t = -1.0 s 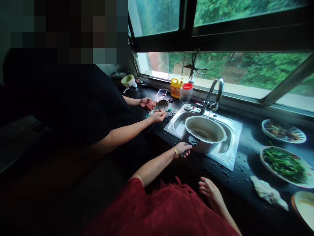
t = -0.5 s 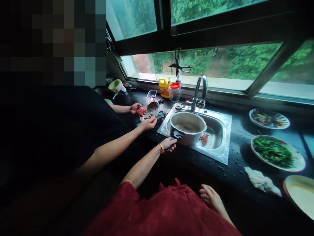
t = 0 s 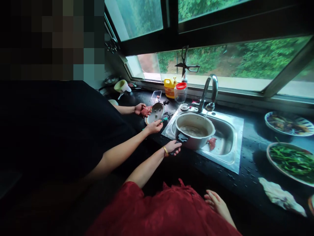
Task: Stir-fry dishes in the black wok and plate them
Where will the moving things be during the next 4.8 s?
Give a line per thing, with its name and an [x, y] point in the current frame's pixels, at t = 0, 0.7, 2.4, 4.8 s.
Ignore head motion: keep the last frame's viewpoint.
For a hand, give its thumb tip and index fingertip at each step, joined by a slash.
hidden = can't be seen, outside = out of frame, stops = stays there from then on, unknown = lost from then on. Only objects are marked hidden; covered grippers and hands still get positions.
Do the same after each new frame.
left hand: [182, 144]/[179, 146] [176, 138]/[172, 139] [175, 128]/[175, 127] unknown
right hand: [208, 193]/[208, 192] [222, 190]/[220, 190] [215, 189]/[213, 189] [234, 229]/[230, 225]

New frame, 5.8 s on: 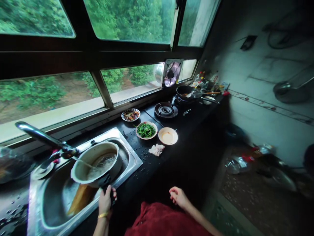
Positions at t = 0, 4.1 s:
metal pressure cooker pot: [97, 164] [151, 143]
left hand: [114, 184]/[113, 190] [216, 173]/[214, 172]

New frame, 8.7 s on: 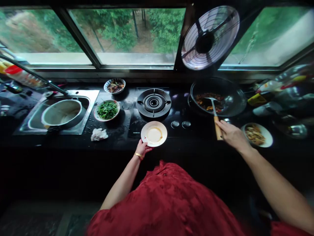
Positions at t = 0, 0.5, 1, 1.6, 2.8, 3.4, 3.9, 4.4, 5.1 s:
white plate with sauce stain: [154, 134] [156, 139] [213, 155] [253, 141] [251, 139] [251, 139] hidden hidden hidden
metal spatula with wooden handle: [215, 116] [215, 115] [215, 115] [215, 115] hidden [257, 97] [246, 107] [232, 121] hidden
white bowl of pale stir-fried strips: [257, 135] [257, 135] [255, 127] [265, 124] [268, 123] [268, 123] hidden hidden hidden
left hand: [149, 143]/[146, 139] [150, 149]/[147, 142] [206, 163]/[194, 155] [241, 147]/[232, 140] [235, 131]/[234, 133] [225, 129]/[226, 134] unknown
right hand: [220, 130]/[215, 122] [255, 150]/[253, 150] [260, 134]/[254, 132] [275, 129]/[268, 129] unknown

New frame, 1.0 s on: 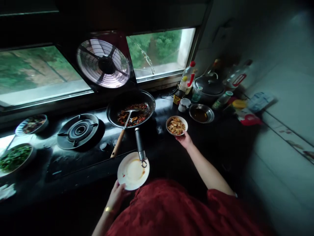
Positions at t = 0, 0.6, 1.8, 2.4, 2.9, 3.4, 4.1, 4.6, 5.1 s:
white plate with sauce stain: [133, 171] [174, 141] stops
metal spatula with wooden handle: [123, 132] [123, 132] hidden [131, 111] [108, 127] [72, 152] hidden hidden hidden
white bowl of pale stir-fried strips: [177, 126] [186, 120] [184, 120] [184, 120] hidden hidden hidden hidden hidden
left hand: [128, 183]/[124, 176] [168, 150]/[164, 144] [139, 142]/[144, 143] [133, 142]/[136, 147] unknown
right hand: [183, 131]/[180, 131] [194, 122]/[191, 123] unknown

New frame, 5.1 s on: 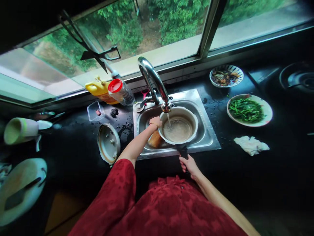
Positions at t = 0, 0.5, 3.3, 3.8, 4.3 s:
metal pressure cooker pot: [178, 127] [182, 126] hidden [164, 131] [161, 134]
right hand: [179, 158]/[181, 157] [193, 169]/[197, 167] unknown

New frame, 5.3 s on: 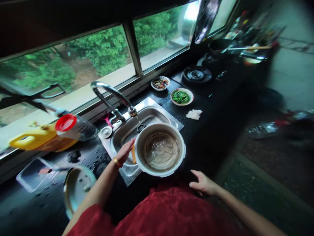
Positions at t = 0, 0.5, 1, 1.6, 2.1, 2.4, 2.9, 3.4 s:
metal pressure cooker pot: [160, 150] [162, 139] [190, 83] [191, 69] [191, 67] [193, 66] [194, 64] [197, 63]
wire steamer rack: [160, 151] [180, 138] [232, 72] [207, 58] stops
left hand: [134, 136]/[138, 136] [160, 137]/[157, 131] [204, 68]/[201, 67] [192, 56]/[190, 56] [191, 49]/[186, 52] [225, 65]/[225, 69] [229, 63]/[228, 66] [228, 85]/[227, 87]
right hand: [190, 185]/[187, 172] [226, 160]/[209, 147] [267, 91]/[268, 90] [226, 67]/[227, 67] [226, 68]/[226, 73] [222, 73]/[221, 74] [220, 76]/[216, 78] [220, 76]/[215, 80]

